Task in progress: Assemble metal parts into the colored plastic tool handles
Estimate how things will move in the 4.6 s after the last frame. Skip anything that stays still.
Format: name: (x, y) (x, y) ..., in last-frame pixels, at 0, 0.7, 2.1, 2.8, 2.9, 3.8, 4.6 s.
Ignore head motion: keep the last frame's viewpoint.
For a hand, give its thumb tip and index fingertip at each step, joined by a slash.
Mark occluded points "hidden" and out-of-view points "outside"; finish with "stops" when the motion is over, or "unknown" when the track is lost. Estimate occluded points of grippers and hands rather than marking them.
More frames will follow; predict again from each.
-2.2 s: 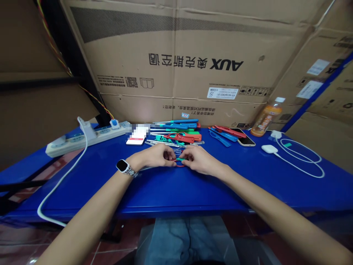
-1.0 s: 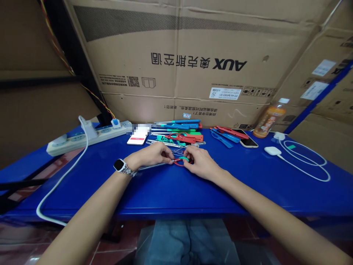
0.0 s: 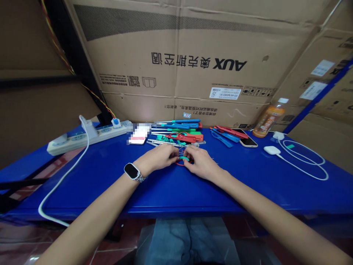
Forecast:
left hand: (178, 159)/(175, 162) (179, 165)/(180, 167) (177, 163)/(179, 165) (178, 163)/(179, 165) (178, 164)/(180, 164) (176, 159)/(176, 161) (173, 162)/(180, 163)

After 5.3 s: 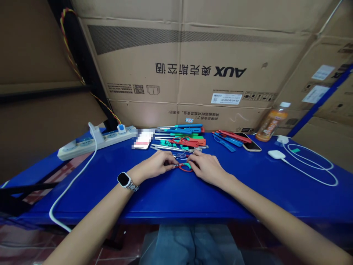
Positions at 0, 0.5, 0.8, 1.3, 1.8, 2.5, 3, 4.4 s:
red plastic handle cover: (193, 142) (193, 142) (193, 142) (193, 142) (193, 142) (184, 140) (195, 146) (194, 166)
left hand: (177, 167)/(179, 167) (177, 166)/(179, 166) (177, 167)/(177, 169) (177, 167)/(177, 168) (177, 166)/(178, 166) (175, 166)/(175, 164) (177, 143)/(174, 147) (181, 166)/(179, 164)
right hand: (191, 161)/(189, 163) (191, 162)/(189, 163) (191, 162)/(189, 163) (191, 161)/(189, 163) (190, 161)/(188, 163) (184, 144)/(187, 141) (193, 152)/(195, 144) (192, 170)/(192, 165)

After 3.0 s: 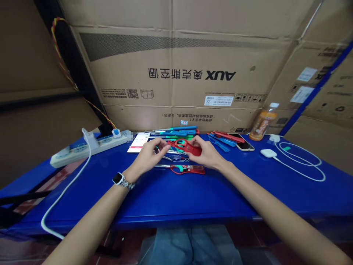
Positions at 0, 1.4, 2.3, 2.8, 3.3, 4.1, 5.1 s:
red utility lighter body with metal nozzle: (183, 169) (181, 170) (180, 166) (182, 154) (171, 159) (166, 160) (179, 168)
red plastic handle cover: (189, 148) (189, 168) (188, 167) (189, 159) (171, 169) (167, 170) (185, 168)
left hand: (171, 146)/(169, 150) (176, 168)/(175, 167) (180, 169)/(180, 169) (173, 142)/(170, 145) (173, 138)/(174, 143) (168, 139)/(168, 143) (184, 171)/(182, 167)
right hand: (188, 155)/(189, 147) (187, 172)/(187, 167) (187, 172)/(188, 169) (193, 153)/(194, 168) (177, 160)/(178, 169) (184, 158)/(185, 156) (184, 171)/(182, 166)

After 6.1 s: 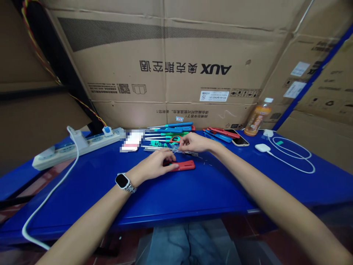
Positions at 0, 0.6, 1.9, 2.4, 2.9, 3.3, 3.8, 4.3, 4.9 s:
small purple-handled screwdriver: (180, 149) (176, 146) (179, 143) (184, 141) (198, 127) (205, 139) (205, 144) (202, 135) (201, 134)
left hand: (179, 166)/(175, 164) (171, 149)/(170, 149) (172, 143)/(172, 145) (181, 150)/(179, 150) (178, 153)/(178, 154) (185, 152)/(184, 153) (194, 168)/(189, 165) (190, 160)/(188, 158) (180, 153)/(180, 154)
right hand: (178, 151)/(182, 152) (178, 147)/(177, 146) (181, 148)/(180, 140) (181, 141)/(183, 136) (194, 127)/(198, 127) (202, 139)/(205, 139) (200, 142)/(203, 142) (198, 132)/(202, 133) (198, 130)/(203, 132)

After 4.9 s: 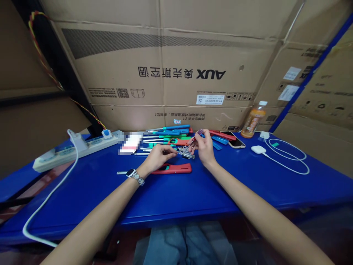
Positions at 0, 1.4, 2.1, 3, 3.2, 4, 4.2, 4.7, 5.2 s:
red utility lighter body with metal nozzle: (170, 169) (170, 169) (174, 163) (174, 164) (174, 164) (174, 165) (174, 165) (174, 165) (168, 167)
small purple-handled screwdriver: (197, 136) (195, 136) (191, 139) (188, 141) stops
left hand: (177, 155)/(177, 155) (180, 156)/(179, 153) (183, 167)/(178, 166) (184, 168)/(178, 167) (183, 168)/(179, 167) (183, 169)/(179, 166) (183, 169)/(180, 167) (183, 169)/(180, 167) (189, 138)/(184, 138)
right hand: (194, 132)/(199, 134) (191, 135)/(196, 136) (187, 139)/(191, 139) (183, 143)/(187, 140) (182, 143)/(185, 141) (182, 143)/(185, 140) (181, 143)/(185, 140) (180, 145)/(184, 142) (180, 145)/(184, 145)

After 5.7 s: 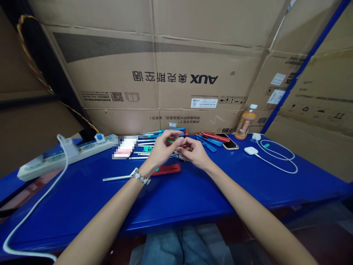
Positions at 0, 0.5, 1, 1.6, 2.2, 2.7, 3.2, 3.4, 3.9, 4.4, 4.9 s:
small purple-handled screwdriver: (184, 144) (182, 145) (182, 144) (182, 146) (183, 147) (182, 144) (178, 147) (180, 147) (178, 146) (178, 150) (186, 166)
left hand: (184, 138)/(183, 138) (183, 137)/(183, 139) (182, 136)/(184, 139) (184, 139)/(182, 141) (186, 139)/(185, 142) (173, 155)/(173, 154) (176, 171)/(176, 166) (176, 171)/(176, 166) (176, 172)/(177, 166) (175, 175)/(175, 165) (164, 174)/(166, 169)
right hand: (175, 148)/(182, 149) (176, 148)/(180, 147) (175, 148)/(180, 148) (174, 149)/(182, 147) (174, 149)/(181, 145) (174, 147)/(186, 145) (177, 141)/(179, 144) (176, 140)/(186, 141) (175, 139)/(177, 144) (175, 145)/(178, 145) (175, 161)/(177, 166)

